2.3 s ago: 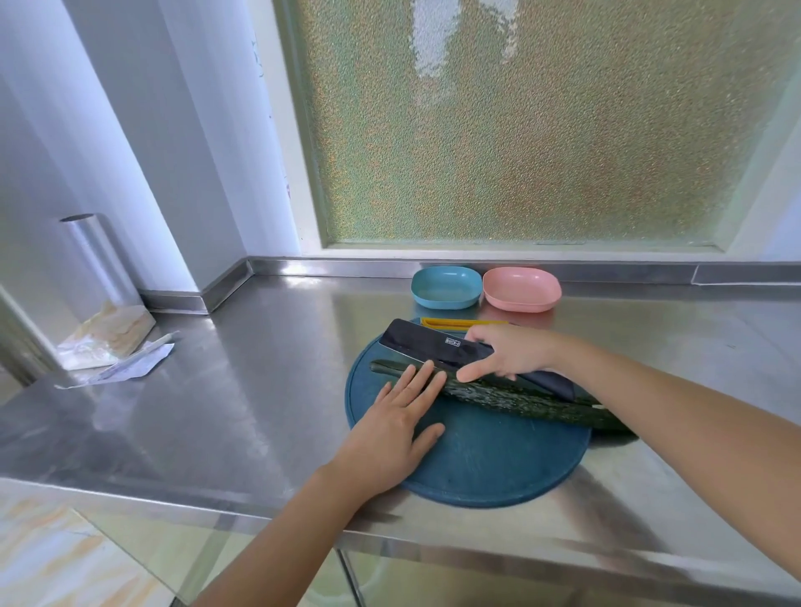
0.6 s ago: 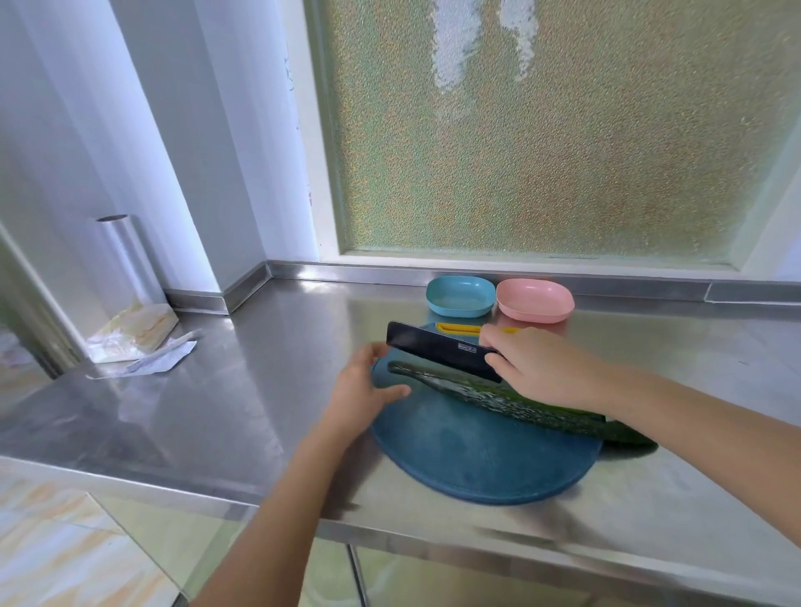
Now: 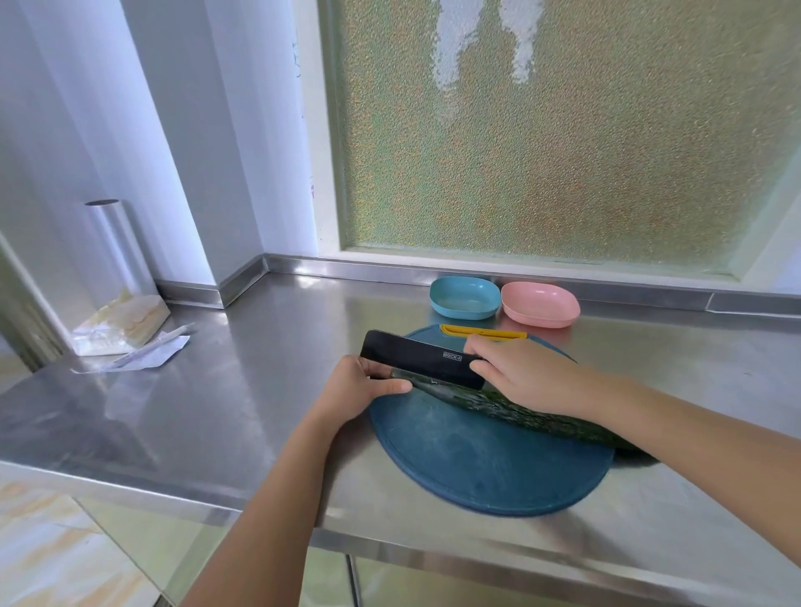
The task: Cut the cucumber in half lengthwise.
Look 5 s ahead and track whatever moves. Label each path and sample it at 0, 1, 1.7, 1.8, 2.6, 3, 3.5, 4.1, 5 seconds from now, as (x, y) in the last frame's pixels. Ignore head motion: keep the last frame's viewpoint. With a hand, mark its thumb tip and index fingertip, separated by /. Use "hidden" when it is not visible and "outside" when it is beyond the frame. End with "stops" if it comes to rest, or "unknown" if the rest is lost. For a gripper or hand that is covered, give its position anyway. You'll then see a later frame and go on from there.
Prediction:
black kitchen knife: (458, 367) (479, 383) (477, 382) (478, 379) (473, 375) (473, 376) (476, 381) (483, 378) (488, 376)
long cucumber half: (511, 413) (490, 408) (492, 408) (496, 410) (532, 419) (532, 419) (532, 419) (532, 419) (537, 426)
left hand: (410, 388)/(407, 379) (401, 394)/(400, 375) (406, 393)/(400, 371) (405, 387)/(401, 368) (431, 357)/(435, 357) (425, 362)/(432, 356) (426, 367)/(431, 360) (439, 365)/(443, 347) (463, 404)/(462, 398)
right hand: (470, 362)/(478, 368) (494, 384)/(504, 388) (484, 380)/(504, 386) (481, 379)/(504, 382) (479, 378)/(501, 384) (478, 375)/(497, 379) (483, 383)/(506, 384) (515, 390)/(483, 363) (519, 379)/(482, 347)

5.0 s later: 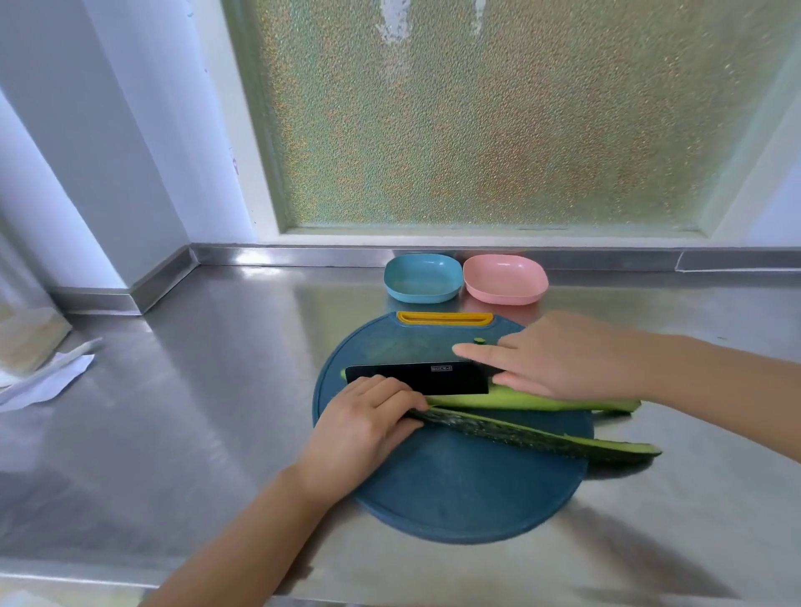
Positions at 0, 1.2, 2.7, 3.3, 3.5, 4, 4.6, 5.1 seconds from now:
black kitchen knife: (448, 378) (475, 373) (455, 340) (454, 348) (451, 340) (435, 333) stops
long cucumber half: (507, 432) (513, 431) (474, 398) (452, 389) (450, 378) (439, 375) stops
long cucumber half: (513, 399) (513, 399) (455, 374) (442, 372) (440, 365) (433, 364) (437, 365) (439, 361)
left hand: (422, 412)/(421, 404) (422, 411)/(413, 404) (407, 396)/(397, 383) (388, 386)/(389, 357) (356, 389)/(362, 363) (357, 396)/(353, 377) (346, 403)/(344, 375) (337, 393)/(341, 369)
right hand: (484, 378)/(439, 344) (516, 382)/(486, 371) (488, 385)/(500, 365) (474, 404)/(500, 369) (478, 385)/(502, 360) (457, 387)/(482, 353) (463, 390)/(487, 358) (461, 387)/(473, 354)

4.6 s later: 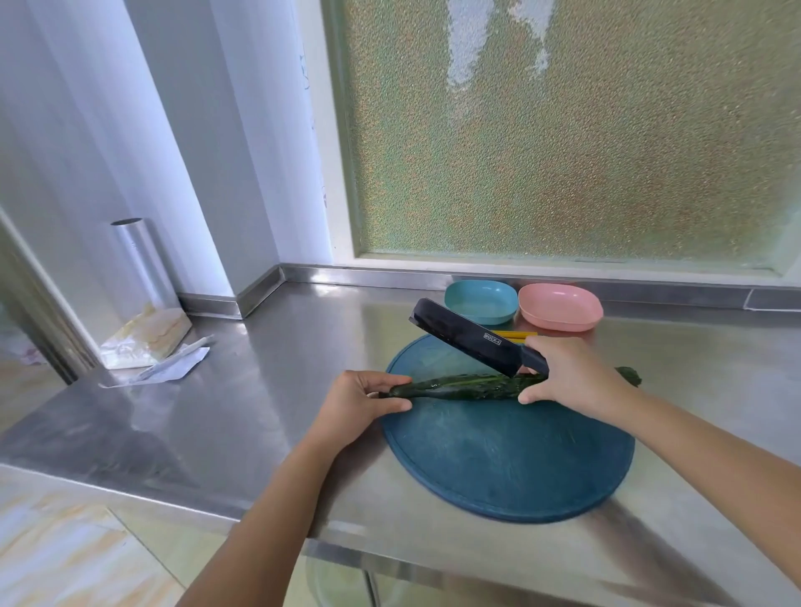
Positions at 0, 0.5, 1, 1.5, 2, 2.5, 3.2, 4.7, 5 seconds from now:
black kitchen knife: (496, 349) (495, 348) (463, 382) (439, 397) (426, 405) (433, 413) (642, 363) (697, 394) (698, 393)
long cucumber half: (498, 389) (497, 388) (545, 389) (531, 395) (535, 398) (548, 399) (548, 399) (536, 418) (529, 409)
long cucumber half: (491, 380) (492, 378) (534, 367) (528, 373) (521, 358) (507, 346) (507, 346) (547, 402) (551, 400)
cucumber stem end piece: hidden hidden hidden hidden (409, 407) (360, 374) (365, 382) stops
left hand: (411, 403)/(410, 378) (404, 393)/(407, 373) (405, 399)/(409, 378) (404, 423)/(409, 405) (404, 413)/(409, 392) (356, 380)/(361, 368) (522, 423)/(487, 328) (533, 421)/(521, 400) (525, 414)/(522, 384)
right hand: (516, 401)/(540, 372) (515, 398)/(527, 369) (473, 397)/(495, 411) (448, 413)/(463, 417) (450, 434)/(448, 428) (450, 430)/(455, 439) (652, 380)/(653, 387) (708, 418)/(716, 431) (710, 419)/(712, 430)

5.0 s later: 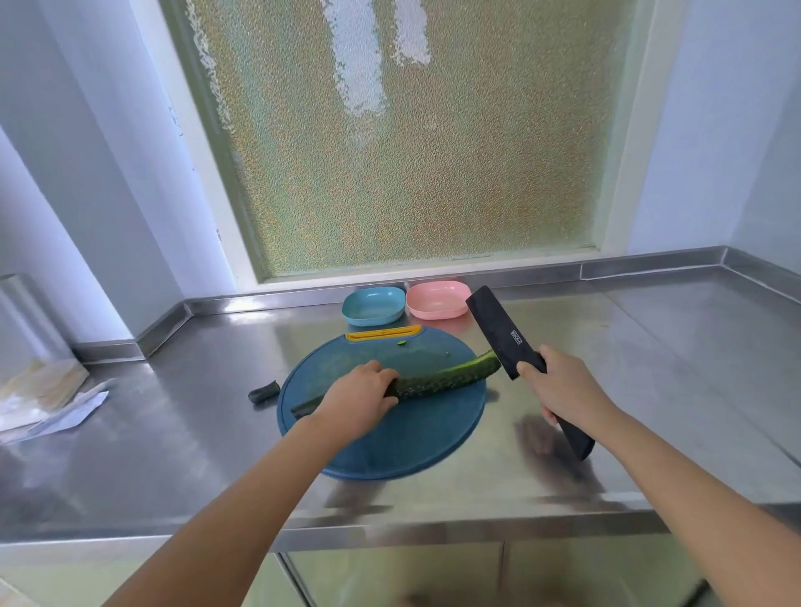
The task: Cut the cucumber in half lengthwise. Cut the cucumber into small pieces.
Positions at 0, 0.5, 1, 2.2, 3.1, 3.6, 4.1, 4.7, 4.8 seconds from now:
black kitchen knife: (514, 347) (503, 350) (513, 357) (552, 365) (548, 365) (570, 408) (573, 424) (580, 419) (580, 419)
long cucumber half: (407, 387) (373, 343) (388, 393) (426, 420) (426, 420) (412, 416) stops
long cucumber half: (425, 377) (379, 353) (361, 358) (418, 380) (470, 353) (410, 366) stops
left hand: (398, 391)/(398, 367) (355, 349)/(349, 346) (376, 393)/(383, 375) (428, 387)/(424, 379) (472, 373)/(467, 340) (516, 403)/(526, 380) (523, 405)/(529, 390) stops
right hand: (523, 364)/(528, 372) (511, 367)/(512, 374) (519, 371)/(523, 382) (556, 380)/(562, 396) (553, 382)/(559, 394) (584, 423)/(559, 367) (590, 442)/(560, 384) (597, 434)/(566, 374) (597, 434)/(566, 376)

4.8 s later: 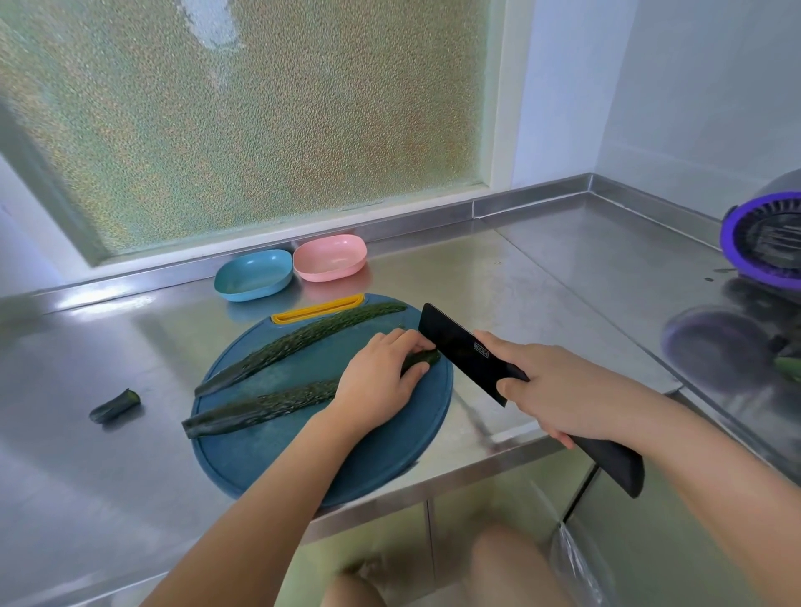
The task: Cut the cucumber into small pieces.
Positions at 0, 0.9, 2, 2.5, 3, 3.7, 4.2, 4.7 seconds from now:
black kitchen knife: (482, 363) (479, 361) (466, 371) (472, 358) (473, 359) (462, 363) (467, 352) (466, 354)
right hand: (498, 375)/(464, 320) (497, 378)/(465, 323) (480, 387)/(454, 329) (490, 373)/(460, 317) (491, 376)/(462, 320) (476, 382)/(452, 326) (483, 369)/(453, 314) (483, 369)/(446, 319)

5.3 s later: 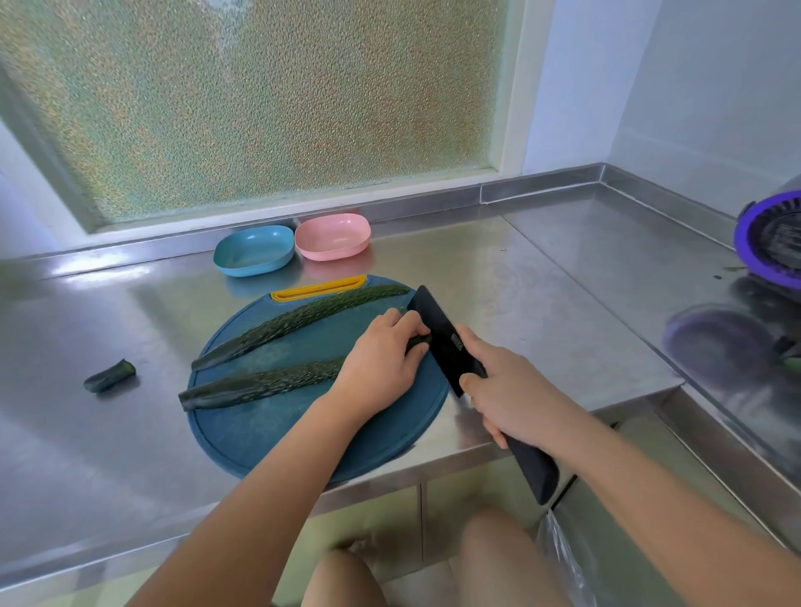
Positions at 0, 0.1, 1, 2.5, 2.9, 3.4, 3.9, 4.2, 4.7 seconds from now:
black kitchen knife: (454, 353) (455, 353) (466, 341) (470, 287) (469, 286) (467, 286) (454, 303) (459, 307) (472, 310)
long cucumber half: (307, 374) (308, 375) (302, 378) (289, 379) (289, 379) (289, 379) (289, 379) (289, 379) (249, 389)
small cucumber slice: hidden hidden hidden (449, 327) (433, 321) (410, 318) stops
left hand: (425, 341)/(424, 330) (423, 339)/(426, 328) (423, 337)/(424, 327) (445, 330)/(404, 306) (416, 299)/(364, 283) (406, 308)/(382, 311) (421, 348)/(433, 279) (403, 330)/(403, 288) (415, 331)/(423, 320)
right hand: (466, 371)/(444, 311) (465, 372)/(445, 312) (478, 360)/(458, 302) (484, 302)/(455, 244) (483, 301)/(458, 245) (482, 300)/(452, 245) (477, 301)/(469, 286) (490, 305)/(480, 295) (496, 329)/(499, 320)

